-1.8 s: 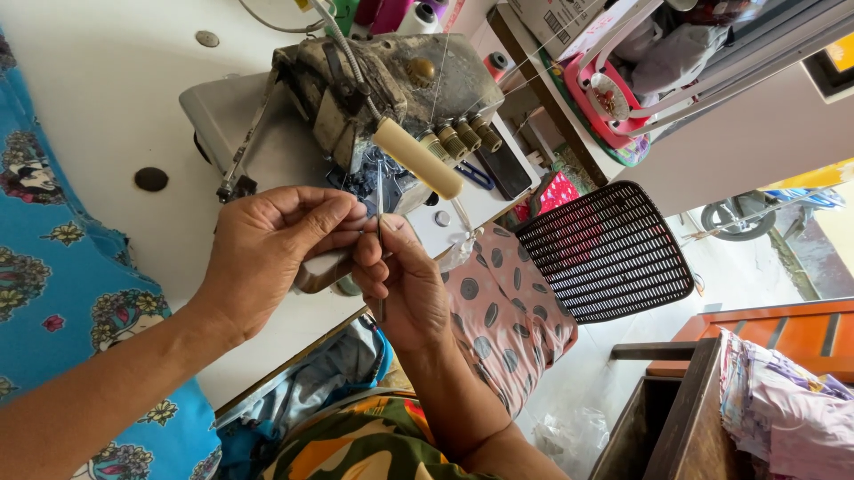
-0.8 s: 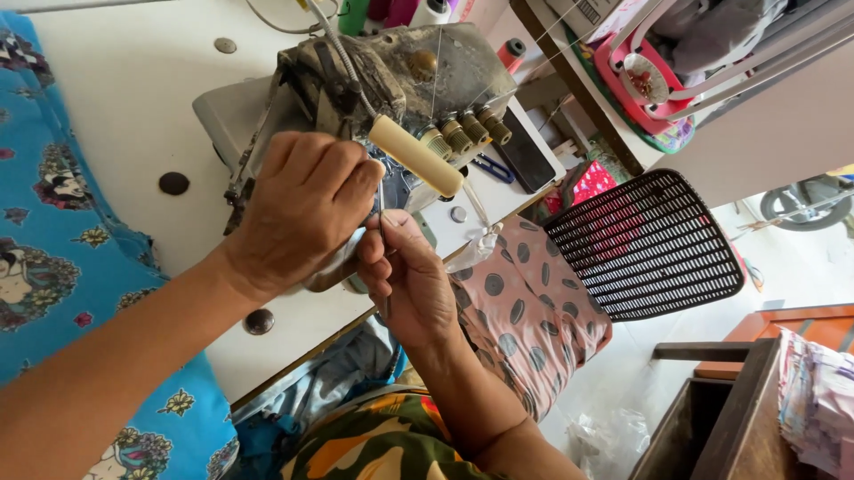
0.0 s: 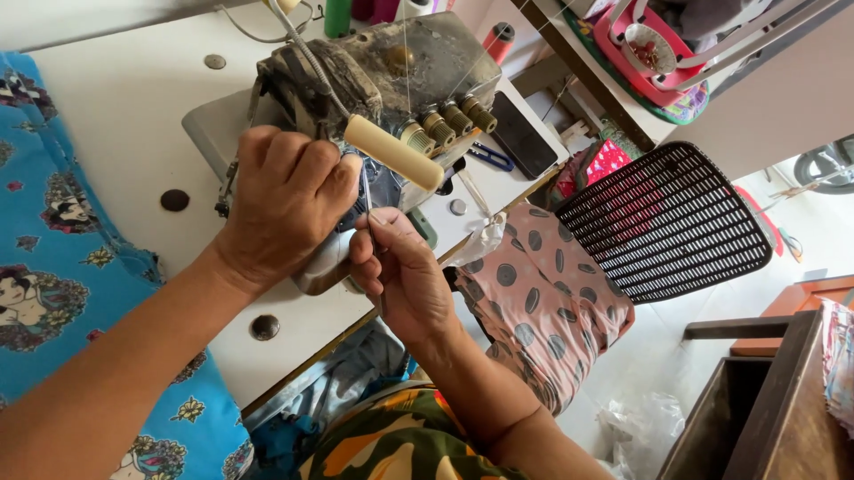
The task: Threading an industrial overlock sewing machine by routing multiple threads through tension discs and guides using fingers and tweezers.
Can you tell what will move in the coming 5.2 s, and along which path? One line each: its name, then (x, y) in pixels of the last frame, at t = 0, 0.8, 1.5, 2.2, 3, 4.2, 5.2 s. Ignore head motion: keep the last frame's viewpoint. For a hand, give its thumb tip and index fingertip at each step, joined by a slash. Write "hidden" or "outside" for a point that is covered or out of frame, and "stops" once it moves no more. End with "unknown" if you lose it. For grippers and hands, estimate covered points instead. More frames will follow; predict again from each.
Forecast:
metal tweezers: (371, 227) (374, 232) (377, 235) (378, 233) (380, 237) (376, 219) (390, 215)
thin white sewing thread: hidden hidden hidden (366, 159) (368, 164) hidden (371, 199)
left hand: (335, 156)/(338, 176) (345, 163)/(346, 169) (345, 157)/(348, 170) (352, 158)/(352, 168) (343, 162)/(350, 175) (293, 158)/(296, 153) (361, 204)/(356, 179)
right hand: (375, 224)/(363, 227) (377, 225)/(362, 232) (382, 228)/(367, 235) (381, 224)/(369, 229) (383, 228)/(371, 233) (375, 222)/(363, 244) (398, 213)/(382, 222)

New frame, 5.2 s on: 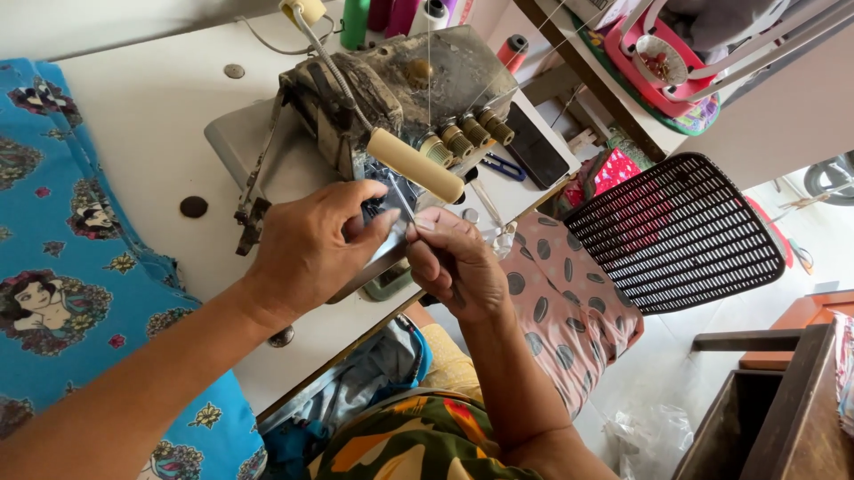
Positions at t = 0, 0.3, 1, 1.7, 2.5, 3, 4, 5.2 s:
metal tweezers: (414, 224) (423, 225) (441, 239) (437, 228) (437, 255) (455, 241) (430, 237) (422, 238)
thin white sewing thread: (396, 208) (392, 207) (386, 202) (393, 230) hidden hidden (384, 228) (387, 230)
left hand: (387, 213)/(383, 189) (380, 210)/(383, 211) (372, 198)/(375, 201) (391, 245)/(391, 243) (385, 246)/(401, 231) (373, 246)/(384, 246) (378, 226)/(377, 237) (382, 228)/(385, 228)
right hand: (422, 222)/(406, 231) (431, 223)/(415, 233) (430, 257)/(423, 243) (414, 225)/(398, 222) (408, 276)/(407, 282) (430, 254)/(406, 220) (387, 247)/(386, 221) (385, 232)/(383, 237)

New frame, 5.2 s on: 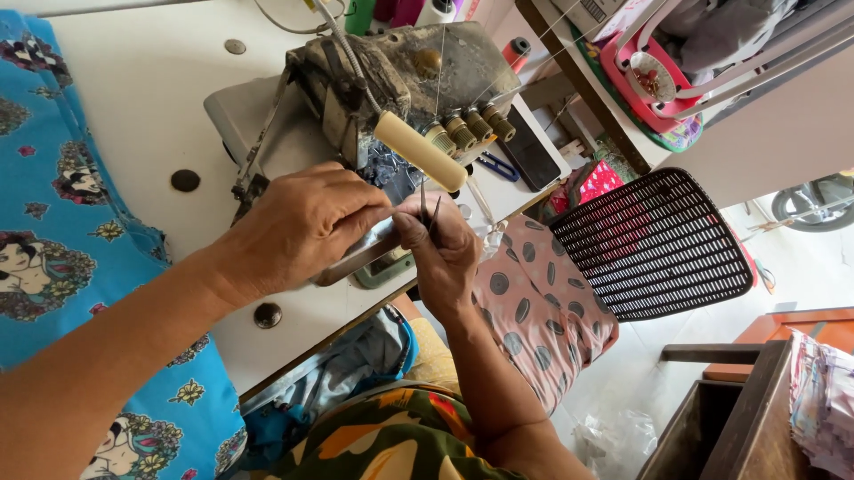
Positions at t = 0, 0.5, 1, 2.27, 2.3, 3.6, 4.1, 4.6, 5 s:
metal tweezers: (428, 220) (403, 237) (394, 246) (400, 230) (400, 230) (408, 227) stops
thin white sewing thread: (395, 209) (383, 178) stops
left hand: (390, 206)/(392, 208) (373, 176)/(380, 190) (376, 170)/(386, 184) (370, 173)/(372, 183) (370, 174)/(373, 184) (373, 177)/(373, 183) stops
right hand: (393, 211)/(389, 216) (413, 256)/(381, 236) (393, 250)/(365, 253) (401, 219)/(374, 224) (402, 219)/(375, 224) (407, 215)/(385, 221) (403, 215)/(382, 225) stops

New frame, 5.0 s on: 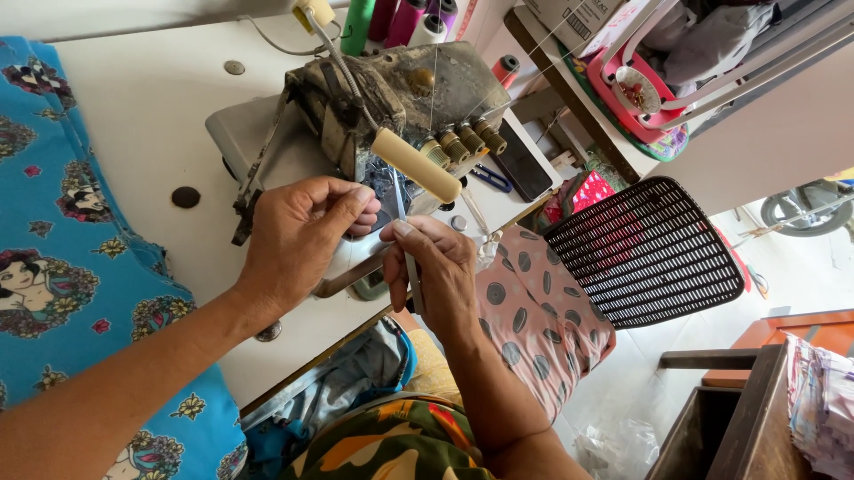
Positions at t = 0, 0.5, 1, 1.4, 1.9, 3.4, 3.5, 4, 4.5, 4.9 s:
metal tweezers: (406, 237) (405, 237) (406, 236) (398, 247) (390, 236) (385, 250) (385, 251) (387, 250) (388, 247) (393, 232)
right hand: (401, 227)/(380, 238) (400, 227)/(381, 236) (400, 228)/(381, 237) (396, 242)/(373, 247) (394, 241)/(373, 241) (391, 258)/(375, 255) (391, 257)/(375, 256) (392, 256)/(370, 261) (392, 252)/(371, 255) (394, 237)/(380, 238)

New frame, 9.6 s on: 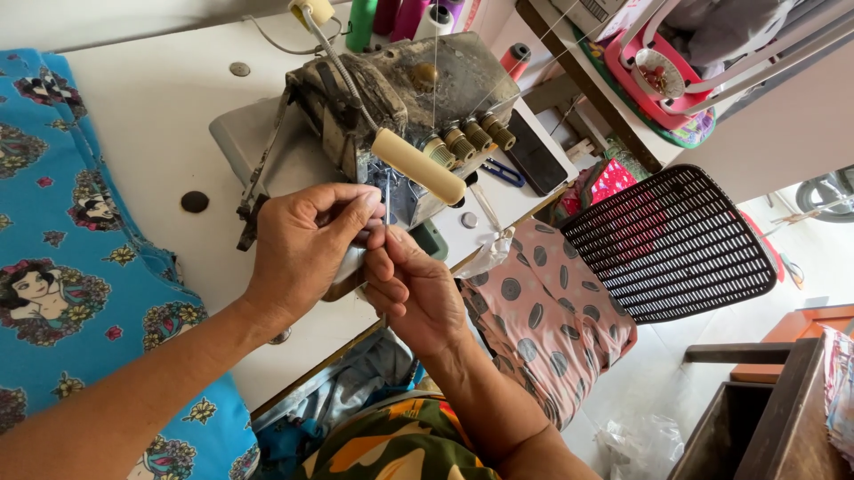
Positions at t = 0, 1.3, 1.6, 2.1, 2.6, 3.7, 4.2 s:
metal tweezers: (387, 229) (387, 228) (389, 228) (389, 232) (390, 230) (386, 230) (387, 248)
right hand: (389, 235)/(370, 236) (390, 235)/(371, 237) (392, 235)/(373, 237) (395, 239)/(377, 240) (392, 239)/(378, 237) (390, 237)/(374, 239) (394, 255)/(372, 259)

